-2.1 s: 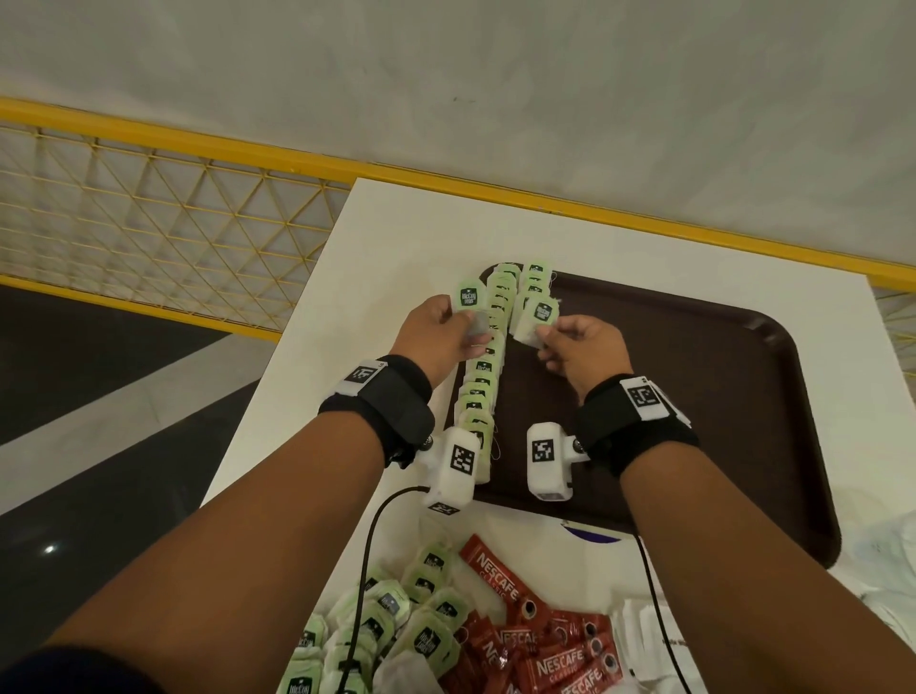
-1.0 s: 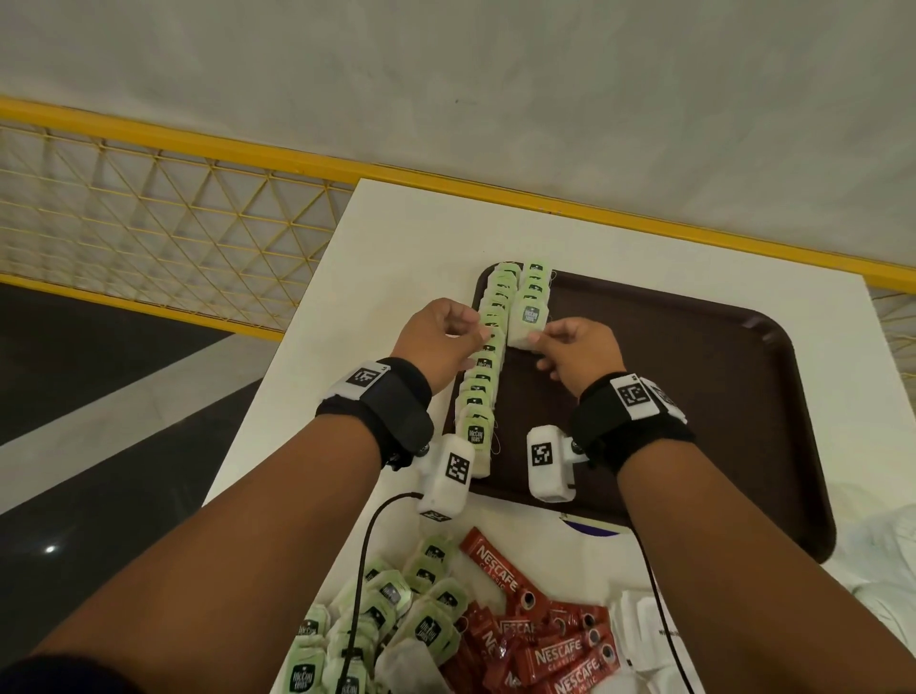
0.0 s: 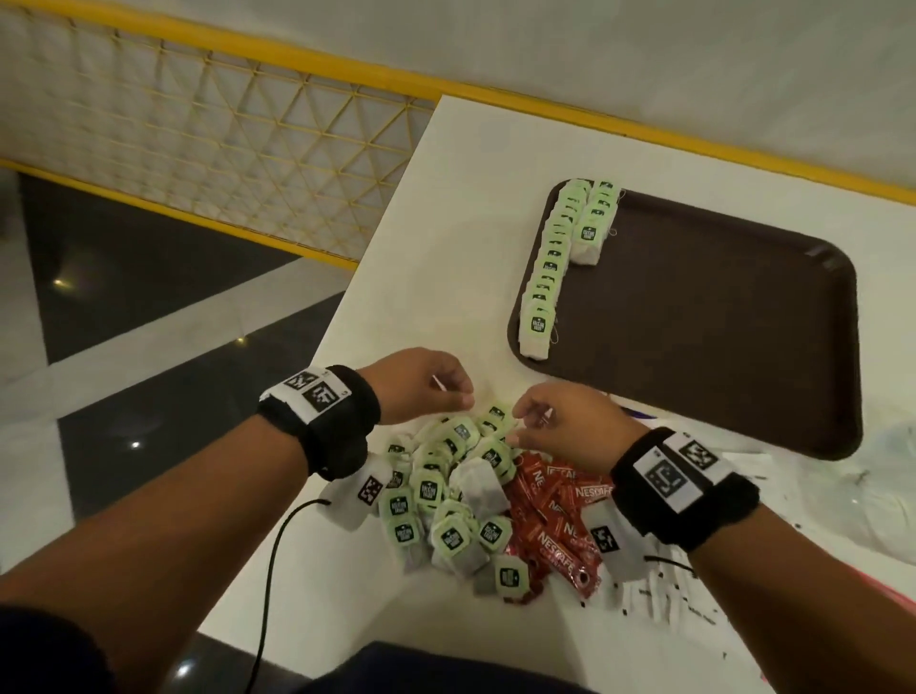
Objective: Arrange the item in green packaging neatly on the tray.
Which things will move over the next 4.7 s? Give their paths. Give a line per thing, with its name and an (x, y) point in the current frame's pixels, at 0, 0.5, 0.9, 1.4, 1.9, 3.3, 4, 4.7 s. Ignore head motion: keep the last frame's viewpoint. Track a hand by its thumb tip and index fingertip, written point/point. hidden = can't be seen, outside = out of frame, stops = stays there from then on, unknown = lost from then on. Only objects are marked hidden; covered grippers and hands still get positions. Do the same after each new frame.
bunch of green-tagged tea bags: (479, 426) (478, 434) (487, 426) (510, 345) (534, 294) (520, 247) (531, 251) (525, 259)
left hand: (473, 398)/(469, 393) (447, 449)/(443, 434) (455, 420)/(447, 419) (498, 297)/(501, 307) (548, 305)/(541, 267) (538, 247)/(524, 226) (551, 254)/(538, 238) (546, 258)/(527, 243)
right hand: (505, 437)/(515, 420) (492, 466)/(502, 449) (517, 432)/(522, 424) (528, 348)/(523, 335) (557, 273)/(567, 260) (594, 234)/(608, 249) (578, 271)/(581, 269) (581, 243)/(590, 260)

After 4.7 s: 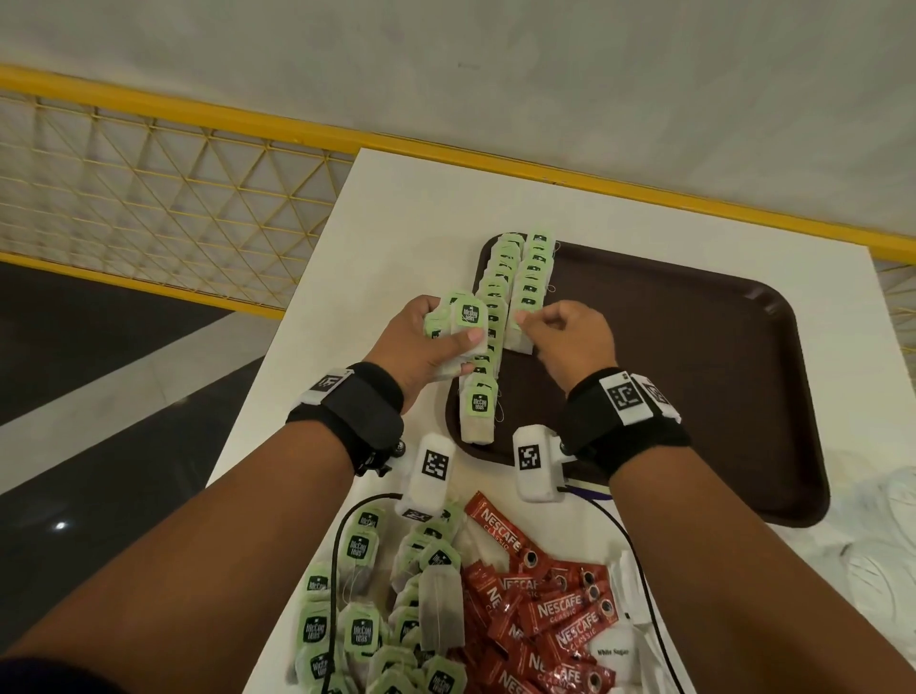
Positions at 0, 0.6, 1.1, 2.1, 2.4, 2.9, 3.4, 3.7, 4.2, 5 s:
bunch of green-tagged tea bags: (459, 326) (457, 336) (457, 341) (446, 351) (443, 352) (450, 347) (458, 349) (443, 345) (458, 348) (449, 358)
green-tagged tea bag: hidden (515, 336) (530, 346) (522, 347) (525, 347) hidden hidden hidden hidden hidden
green-tagged tea bag: hidden hidden hidden hidden hidden hidden (496, 350) (523, 353) hidden hidden
green-tagged tea bag: hidden hidden hidden hidden hidden hidden hidden hidden (474, 359) (516, 368)
left hand: (479, 333)/(458, 313) (478, 340)/(466, 322) (482, 346)/(464, 326) (470, 351)/(456, 336) (453, 353)/(453, 338) (466, 347)/(448, 325) (457, 359)/(475, 340) (443, 349)/(453, 337) (475, 359)/(467, 343) (449, 365)/(453, 358)
right hand: (517, 310)/(529, 326) (530, 340)/(525, 343) (543, 341)/(543, 347) (536, 349)/(534, 351) (532, 349)/(536, 353) (492, 342)/(505, 352) (508, 358)/(511, 357) (536, 361)/(536, 362) (490, 364)/(497, 369) (521, 371)/(535, 376)

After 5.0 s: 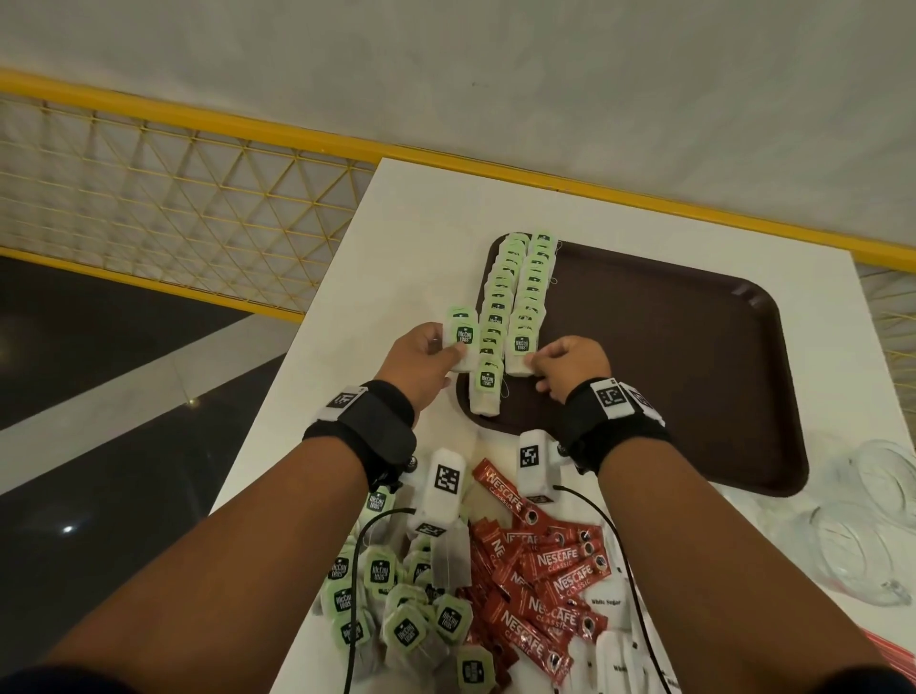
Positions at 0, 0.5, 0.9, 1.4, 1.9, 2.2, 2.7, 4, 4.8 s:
green-tagged tea bag: hidden (504, 350) (522, 361) hidden hidden hidden hidden hidden hidden
green-tagged tea bag: hidden (484, 335) (466, 344) (488, 357) (526, 371) stops
bunch of green-tagged tea bags: hidden hidden hidden hidden hidden (445, 489) (445, 489) (457, 481) (455, 406)
left hand: (460, 342)/(464, 337) (489, 346)/(484, 353) (461, 345)/(456, 361) (483, 361)/(476, 367) (469, 362)/(473, 366) (434, 372)/(438, 375) (384, 483)/(378, 460) (409, 421)/(401, 423) (461, 415)/(462, 382)
right hand: (525, 353)/(537, 358) (507, 361)/(512, 362) (522, 368)/(534, 368) (497, 368)/(500, 370) (529, 377)/(539, 383) (526, 380)/(542, 390) (453, 493)/(462, 470) (456, 479)/(470, 442) (476, 385)/(497, 381)

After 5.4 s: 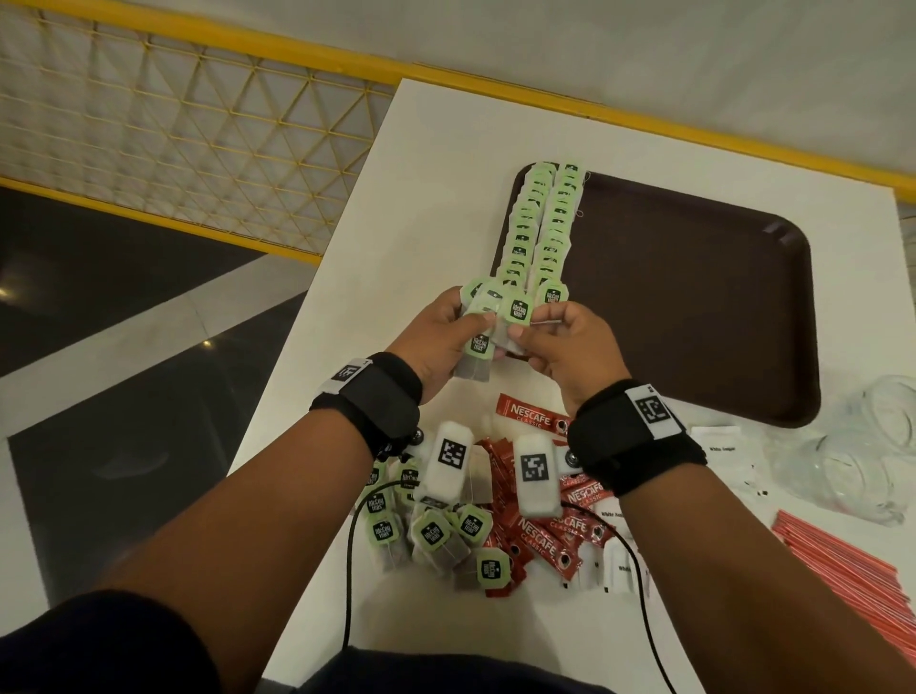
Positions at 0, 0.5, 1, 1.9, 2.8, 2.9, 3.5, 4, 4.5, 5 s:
bunch of green-tagged tea bags: (482, 323) (467, 321) (467, 322) (469, 308) (477, 310) (480, 307) (465, 307) (461, 307) (478, 288) (534, 205)
green-tagged tea bag: (514, 318) (543, 320) (537, 322) (536, 331) hidden hidden hidden hidden hidden hidden
green-tagged tea bag: hidden hidden hidden hidden hidden (504, 321) (536, 330) stops
left hand: (490, 320)/(496, 303) (473, 317)/(478, 300) (472, 317)/(475, 301) (473, 309)/(478, 293) (491, 310)/(486, 293) (503, 310)/(493, 293) (471, 304)/(475, 296) (465, 301)/(468, 293) (487, 283)/(486, 273) (561, 216)/(555, 209)
right hand: (512, 329)/(532, 319) (546, 328)/(562, 318) (547, 310)/(561, 306) (545, 322)/(556, 315) (498, 321)/(511, 321) (497, 327)/(511, 324) (539, 339)/(552, 320) (542, 307)/(554, 314) (557, 265)/(557, 273) (538, 242)/(549, 253)

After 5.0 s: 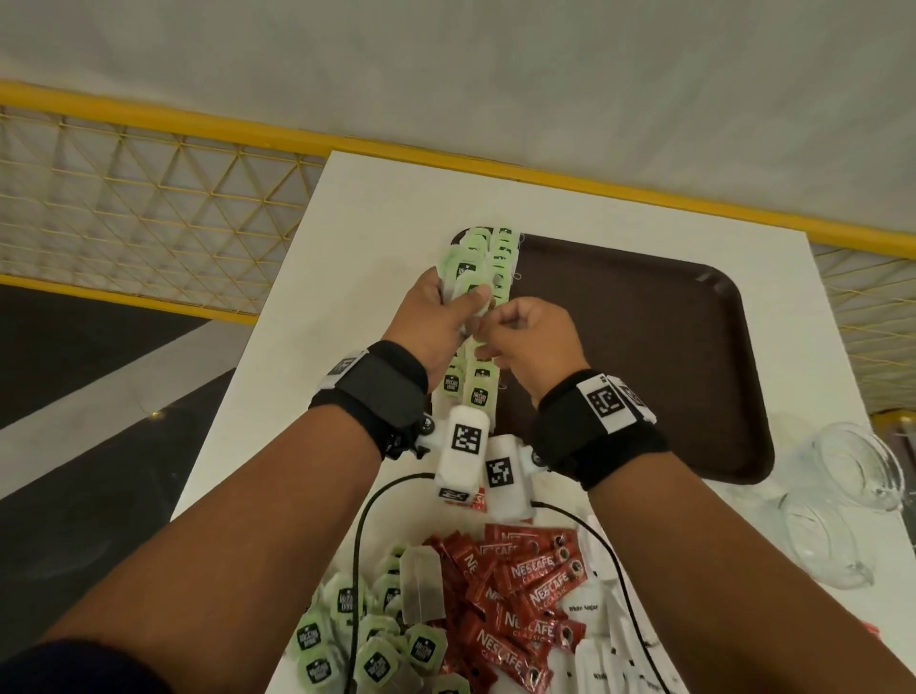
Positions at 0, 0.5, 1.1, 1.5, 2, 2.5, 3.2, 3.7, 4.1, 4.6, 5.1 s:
bunch of green-tagged tea bags: (465, 278) (469, 253) (448, 242) (437, 245) (472, 243) (462, 246) (468, 246) (439, 243) (440, 243) (436, 244) (445, 247)
green-tagged tea bag: hidden hidden hidden hidden (494, 249) (532, 251) (531, 243) hidden hidden hidden hidden
green-tagged tea bag: hidden hidden hidden hidden hidden hidden hidden (496, 254) (531, 254) (525, 263) (532, 268)
left hand: (490, 292)/(486, 282) (472, 267)/(475, 256) (459, 246)/(455, 243) (443, 252)/(443, 250) (490, 261)/(486, 254) (464, 251)/(465, 249) (472, 248)/(469, 247) (444, 247)/(438, 247) (447, 248)/(440, 247) (441, 249)/(436, 246) (449, 247)/(441, 246)
right hand: (470, 319)/(484, 327) (516, 275)/(512, 275) (540, 254)/(542, 251) (543, 251)/(541, 253) (496, 265)/(504, 267) (538, 258)/(539, 261) (509, 265)/(507, 268) (500, 252)/(510, 268) (539, 265)/(543, 274) (519, 273)/(541, 282) (534, 275)/(542, 285)

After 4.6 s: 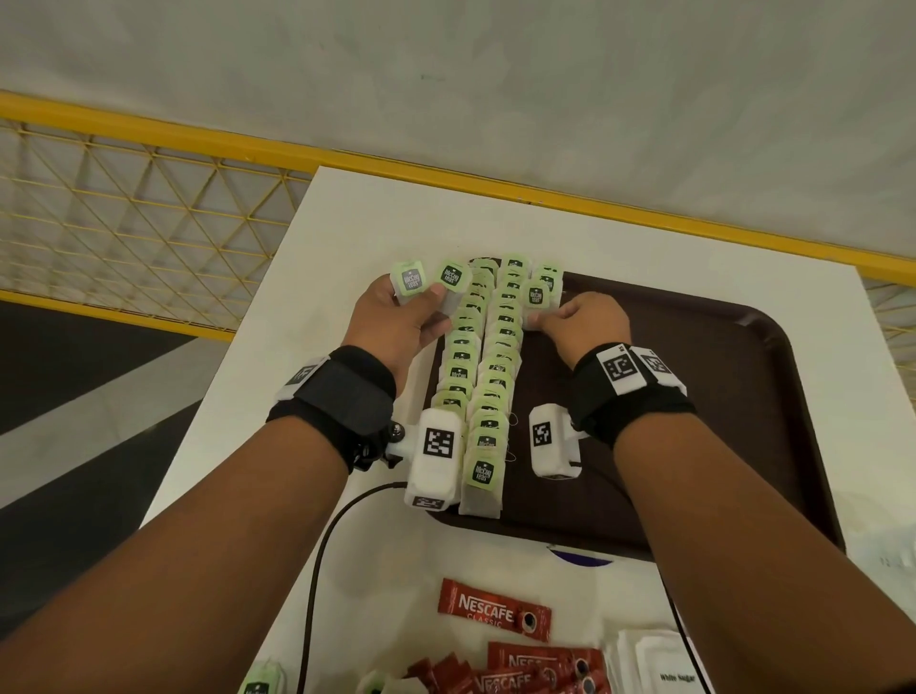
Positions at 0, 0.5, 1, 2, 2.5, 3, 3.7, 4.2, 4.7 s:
green-tagged tea bag: hidden hidden (505, 296) (540, 322) hidden hidden hidden hidden hidden
green-tagged tea bag: hidden hidden (464, 295) (483, 304) (544, 324) (546, 343) (537, 353) stops
left hand: (439, 289)/(432, 284) (448, 287)/(439, 283) (492, 296)/(481, 294) (473, 308)/(483, 307) (474, 314)/(479, 310) (449, 332)/(460, 331) outside/(252, 658) outside/(255, 683) outside
right hand: (529, 314)/(556, 325) (547, 315)/(556, 327) (502, 309)/(510, 324) (539, 318)/(546, 319) (555, 340)/(551, 336) (552, 340)/(565, 363) outside outside outside

